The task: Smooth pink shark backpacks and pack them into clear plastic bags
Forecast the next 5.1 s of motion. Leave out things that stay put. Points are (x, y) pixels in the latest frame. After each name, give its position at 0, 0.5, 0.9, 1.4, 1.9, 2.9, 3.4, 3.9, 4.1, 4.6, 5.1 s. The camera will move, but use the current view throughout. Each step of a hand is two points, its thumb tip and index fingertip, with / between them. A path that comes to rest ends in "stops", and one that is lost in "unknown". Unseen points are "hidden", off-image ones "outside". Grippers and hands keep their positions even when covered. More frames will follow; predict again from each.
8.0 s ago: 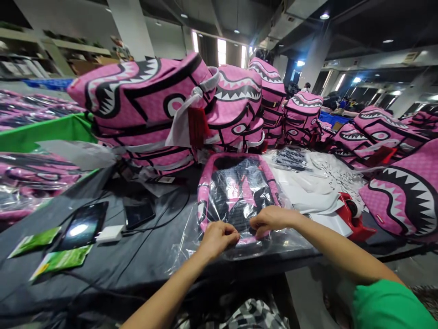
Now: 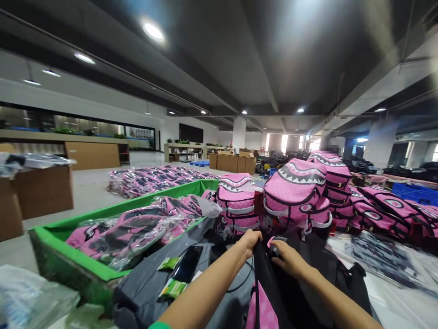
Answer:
pink shark backpack with black straps: (308, 288) (299, 280) (297, 291) (309, 320) (312, 319) (320, 306) (306, 295) (312, 295) (312, 302) (315, 303) (319, 307)
right hand: (275, 261)/(268, 250) (253, 265)/(256, 270) unknown

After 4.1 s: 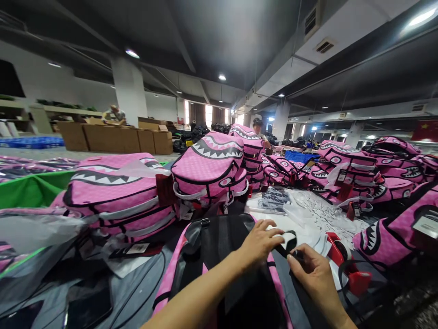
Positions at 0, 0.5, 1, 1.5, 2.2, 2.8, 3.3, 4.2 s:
pink shark backpack with black straps: (222, 272) (224, 274) (229, 271) (224, 276) (227, 292) (227, 284) (223, 274) (217, 282)
left hand: (275, 244)/(284, 243) (272, 247)/(287, 245) (259, 246)/(254, 256) (231, 276)/(220, 303) (206, 250)/(210, 241) (232, 239)/(222, 227) (229, 251)/(225, 236) (234, 286)/(230, 294)
right hand: (286, 254)/(291, 261) (285, 262)/(288, 261) (278, 209)/(277, 206) (230, 223)/(232, 213) (243, 244)/(238, 236) (229, 229)/(233, 225) (245, 221)/(241, 214) (218, 277)/(215, 267)

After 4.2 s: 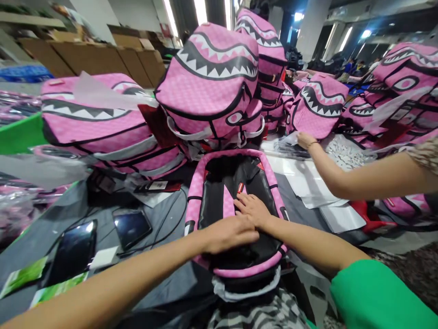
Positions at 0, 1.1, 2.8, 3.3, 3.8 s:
pink shark backpack with black straps: (236, 218) (239, 241) (239, 203) (239, 210) (243, 232)
clear plastic bag: hidden hidden (307, 157) (272, 165) (252, 206)
left hand: (252, 226)/(248, 229) (241, 237)/(242, 215) (252, 209)/(252, 191) (258, 209)/(254, 189) (224, 251)/(234, 242)
right hand: (236, 212)/(233, 204) (244, 236)/(244, 232) (294, 142)/(292, 147) (265, 173)/(265, 177) (238, 236)/(240, 242)

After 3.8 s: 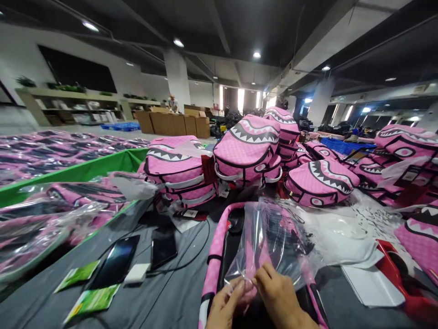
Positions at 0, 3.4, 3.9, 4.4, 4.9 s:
pink shark backpack with black straps: (260, 270) (263, 283) (263, 273) (263, 263) (261, 243)
clear plastic bag: (270, 242) (262, 278) (262, 278) (262, 278) (249, 275)
left hand: (245, 281)/(251, 280) (182, 307)/(189, 289) unknown
right hand: (256, 273)/(256, 282) outside/(330, 311) unknown

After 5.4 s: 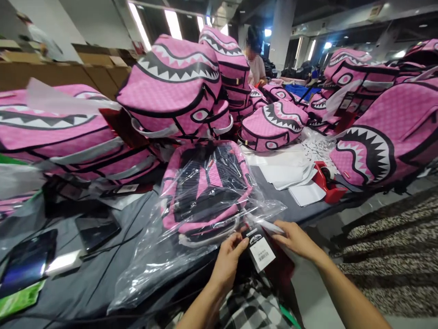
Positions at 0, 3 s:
clear plastic bag: (198, 218) (207, 205)
left hand: (251, 238)/(246, 244) (220, 222)/(222, 207)
right hand: (272, 236)/(271, 238) (226, 232)/(228, 232)

